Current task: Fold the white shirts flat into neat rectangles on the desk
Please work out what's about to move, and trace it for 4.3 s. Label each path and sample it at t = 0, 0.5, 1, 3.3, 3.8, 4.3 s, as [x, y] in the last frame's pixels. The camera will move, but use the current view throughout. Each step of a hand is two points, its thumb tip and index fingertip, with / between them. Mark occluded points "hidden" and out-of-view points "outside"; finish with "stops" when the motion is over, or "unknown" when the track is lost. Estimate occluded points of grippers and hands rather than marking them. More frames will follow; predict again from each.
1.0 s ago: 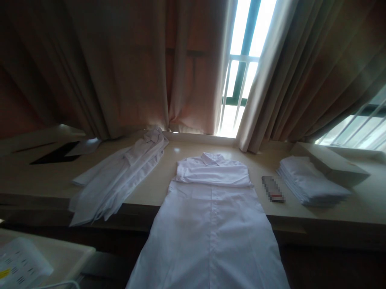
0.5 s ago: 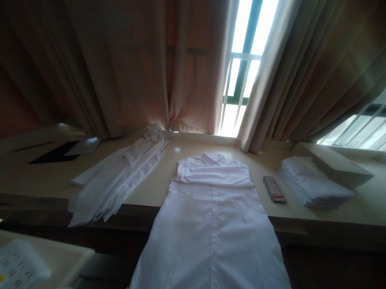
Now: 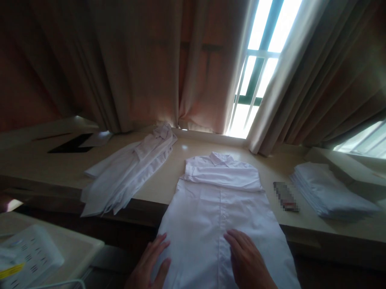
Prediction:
white collared shirt: [220, 217] [220, 217] [220, 217] hidden hidden [225, 198]
left hand: [165, 260]/[169, 243] [184, 204]/[183, 190] [183, 211]/[176, 197] unknown
right hand: [237, 252]/[224, 236] [174, 195]/[173, 192] [170, 195]/[174, 185] unknown

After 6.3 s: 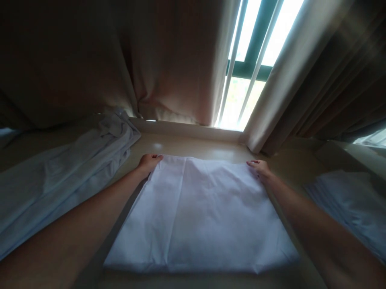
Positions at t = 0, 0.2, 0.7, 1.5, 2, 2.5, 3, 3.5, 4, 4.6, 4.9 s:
white collared shirt: [204, 207] [205, 208] [205, 215] [207, 222] [209, 221] [206, 225] [205, 220] [207, 222] stops
left hand: [164, 157]/[161, 159] [161, 164]/[157, 165] [142, 195]/[136, 196] [113, 264]/[113, 256] [111, 262]/[103, 259] [113, 275]/[106, 256] [109, 268]/[105, 254] [111, 264]/[106, 256] [111, 265]/[107, 256] [110, 262]/[111, 254] [113, 260]/[108, 255]
right hand: [247, 162]/[251, 162] [252, 169]/[254, 170] [283, 231]/[284, 223] [306, 279]/[304, 256] [307, 276]/[312, 268] outside/[302, 261] [301, 282]/[302, 259] [304, 276]/[303, 262] [305, 272]/[310, 268] [303, 271]/[299, 261] [304, 271]/[303, 259]

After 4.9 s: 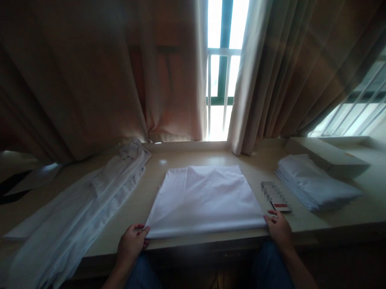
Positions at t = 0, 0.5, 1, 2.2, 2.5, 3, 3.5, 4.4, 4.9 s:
left hand: [150, 226]/[145, 227] [177, 236]/[179, 224] [201, 253]/[200, 228] [219, 253]/[220, 229] [187, 253]/[185, 229] [195, 241]/[186, 222] [176, 231]/[171, 215] [190, 219]/[188, 205] [179, 210]/[173, 202]
right hand: [265, 215]/[268, 213] [230, 228]/[226, 214] [225, 252]/[217, 227] [227, 249]/[223, 227] [246, 245]/[255, 224] [243, 244]/[257, 223] [242, 243]/[255, 223] [193, 217]/[195, 203] unknown

